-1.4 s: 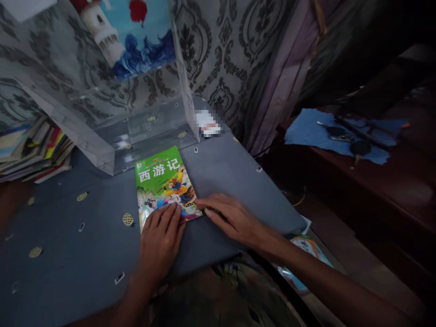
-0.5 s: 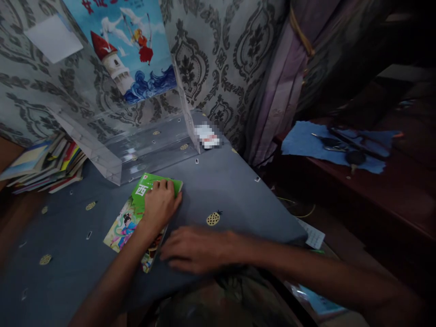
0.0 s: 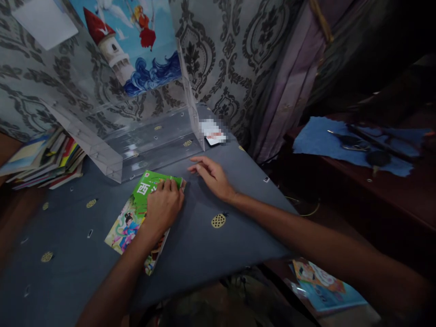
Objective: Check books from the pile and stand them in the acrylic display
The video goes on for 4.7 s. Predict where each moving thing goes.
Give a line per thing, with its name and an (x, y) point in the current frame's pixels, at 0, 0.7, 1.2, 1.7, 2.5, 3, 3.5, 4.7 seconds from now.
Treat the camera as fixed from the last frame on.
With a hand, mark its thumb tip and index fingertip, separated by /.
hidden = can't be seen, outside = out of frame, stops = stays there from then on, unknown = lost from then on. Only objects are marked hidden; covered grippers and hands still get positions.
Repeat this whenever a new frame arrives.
green Journey to the West book: (145, 216) (151, 218) (174, 199) (175, 196) (178, 195) (177, 193) stops
left hand: (181, 186)/(176, 188) (135, 205)/(134, 198) (150, 205)/(150, 202) (151, 195)/(151, 197) (145, 181)/(153, 174) (145, 181)/(153, 174) (145, 181)/(153, 175) (157, 183)/(155, 175)
right hand: (195, 165)/(188, 160) (183, 197)/(175, 191) (183, 177)/(177, 169) (184, 172)/(176, 166) (182, 172)/(177, 165) (183, 171)/(177, 164) (182, 174)/(177, 166) (182, 201)/(180, 183)

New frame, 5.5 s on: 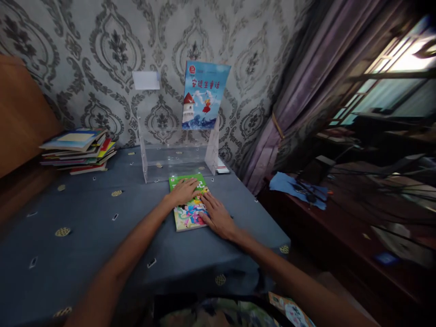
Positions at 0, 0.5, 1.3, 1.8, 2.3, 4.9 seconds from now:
green Journey to the West book: (190, 201) (190, 201) (190, 201) (193, 202) (191, 203) (200, 180)
left hand: (199, 191)/(200, 184) (205, 184)/(203, 181) (190, 194)/(191, 188) (185, 193)/(179, 183) (173, 185)/(169, 177) unknown
right hand: (198, 213)/(198, 198) (198, 213)/(198, 198) (199, 213)/(198, 197) (195, 188)/(195, 179) (196, 185)/(196, 178) (222, 172)/(218, 175)

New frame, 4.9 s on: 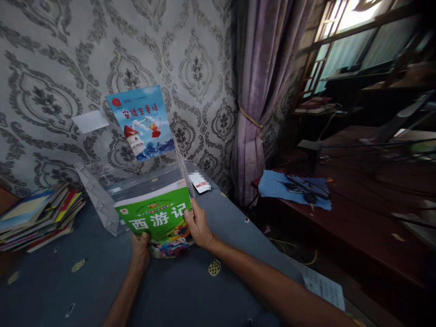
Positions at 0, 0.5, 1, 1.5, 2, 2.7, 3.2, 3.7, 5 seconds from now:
green Journey to the West book: (162, 226) (162, 226) (163, 224) (164, 220) (165, 219) (166, 217) (159, 201) (157, 187) (151, 144)
right hand: (183, 210)/(182, 212) (183, 209)/(181, 211) (184, 207)/(179, 209) (182, 202)/(181, 208) (182, 215)/(175, 205) (179, 209)/(177, 203) (174, 197)/(174, 191) (176, 182)/(173, 175) (167, 144)/(166, 132)

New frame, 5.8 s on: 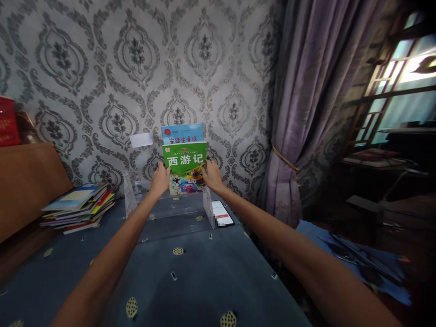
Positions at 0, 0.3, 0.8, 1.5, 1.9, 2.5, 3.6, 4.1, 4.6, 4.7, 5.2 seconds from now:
left hand: (168, 168)/(168, 166) (168, 168)/(167, 167) (166, 166)/(167, 168) (167, 167)/(167, 167) (167, 167)/(166, 167) (167, 166)/(165, 167) (167, 171)/(166, 171) (164, 206)/(166, 202) (161, 244)/(164, 250) (162, 245)/(165, 252) (154, 239)/(157, 247)
right hand: (202, 168)/(201, 164) (204, 164)/(200, 162) (204, 163)/(199, 163) (203, 163)/(200, 161) (205, 163)/(200, 159) (207, 165)/(202, 162) (208, 180)/(205, 175) (179, 239)/(170, 233) (164, 260)/(156, 258) stops

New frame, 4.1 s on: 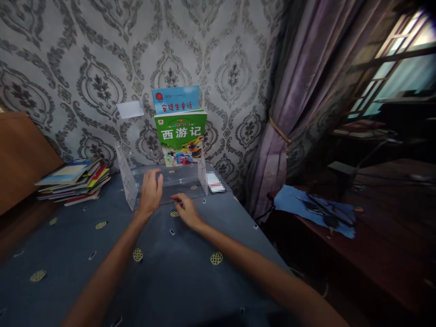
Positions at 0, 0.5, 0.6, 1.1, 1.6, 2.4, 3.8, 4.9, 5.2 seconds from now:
blue book with a cream panel and barcode: (67, 172) (67, 172) (67, 172) (67, 172) (67, 172) (70, 170) (79, 218) (92, 237) (100, 247)
left hand: (161, 176)/(162, 172) (161, 209)/(164, 213) (161, 209)/(164, 215) (153, 205)/(157, 211) (101, 191)/(109, 194) (73, 181)/(74, 176) (74, 226)/(76, 220) (97, 225)/(97, 217) (104, 234)/(106, 223)
right hand: (176, 204)/(169, 199) (164, 221)/(157, 220) (164, 221)/(158, 220) (165, 221)/(158, 221) (164, 220)/(158, 223) (164, 220)/(159, 223) (163, 221)/(157, 225) (164, 222)/(156, 223) (164, 220)/(157, 220)

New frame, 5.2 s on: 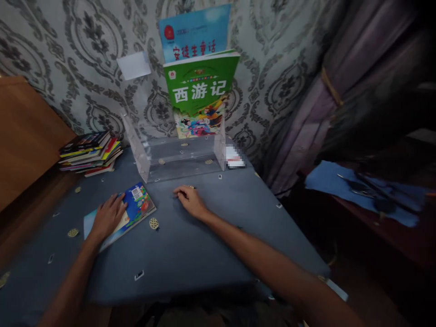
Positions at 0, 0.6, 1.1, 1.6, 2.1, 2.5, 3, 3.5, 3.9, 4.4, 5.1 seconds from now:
blue book with a cream panel and barcode: (121, 215) (168, 218) (205, 200) (217, 206) (222, 209) stops
left hand: (123, 204)/(124, 194) (169, 206)/(169, 194) (206, 190)/(204, 180) (229, 221)/(228, 200) (229, 217)/(228, 201) (225, 209)/(226, 201) (225, 209)/(226, 198) (229, 215)/(229, 211) (228, 212)/(227, 212) (223, 206)/(222, 207) (231, 218)/(230, 210)
right hand: (179, 194)/(171, 194) (206, 183)/(199, 182) (230, 179)/(221, 177) (231, 190)/(223, 188) (229, 192)/(225, 193) (234, 198)/(227, 197) (230, 204)/(228, 201) (231, 204)/(228, 202) (232, 204)/(228, 201) (234, 205)/(228, 198) (229, 202)/(228, 199)

